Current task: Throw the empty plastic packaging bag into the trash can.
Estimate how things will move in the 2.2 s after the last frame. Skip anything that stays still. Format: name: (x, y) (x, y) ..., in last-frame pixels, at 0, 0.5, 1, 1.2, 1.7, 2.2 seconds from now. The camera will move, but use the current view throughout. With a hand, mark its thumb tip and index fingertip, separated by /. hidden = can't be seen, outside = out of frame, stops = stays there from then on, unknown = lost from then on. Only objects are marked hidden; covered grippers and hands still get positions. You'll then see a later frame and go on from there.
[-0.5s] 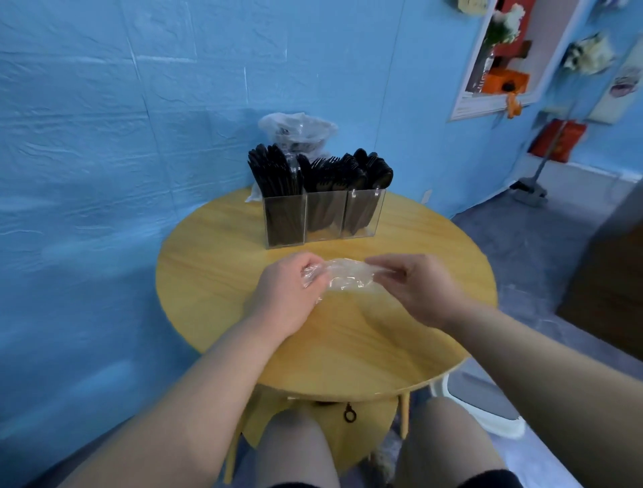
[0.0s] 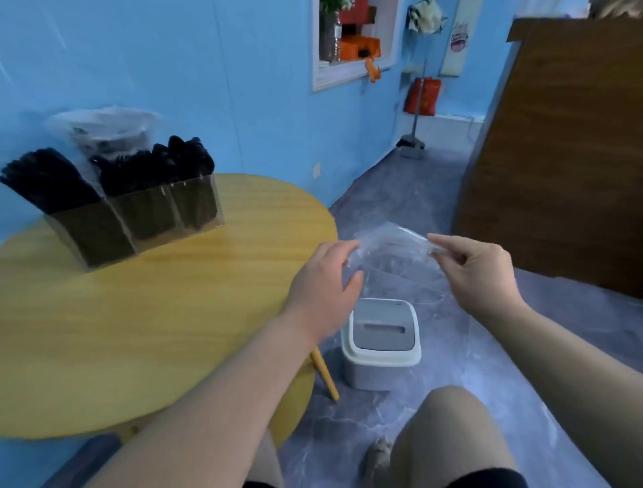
clear plastic packaging bag: (392, 247) (430, 297) (402, 323) (393, 328) (373, 334) (379, 335)
gray trash can lid: (383, 325) (383, 325) (382, 305) stops
left hand: (358, 270)/(359, 241) (384, 321)/(387, 306) (368, 340)/(368, 325) (364, 343)/(366, 324) (364, 342)/(364, 322) (373, 344)/(368, 321)
right hand: (437, 254)/(429, 238) (461, 310)/(454, 300) (426, 330)/(419, 325) (415, 335)/(412, 335) (384, 340)/(387, 333) (398, 343)/(396, 337)

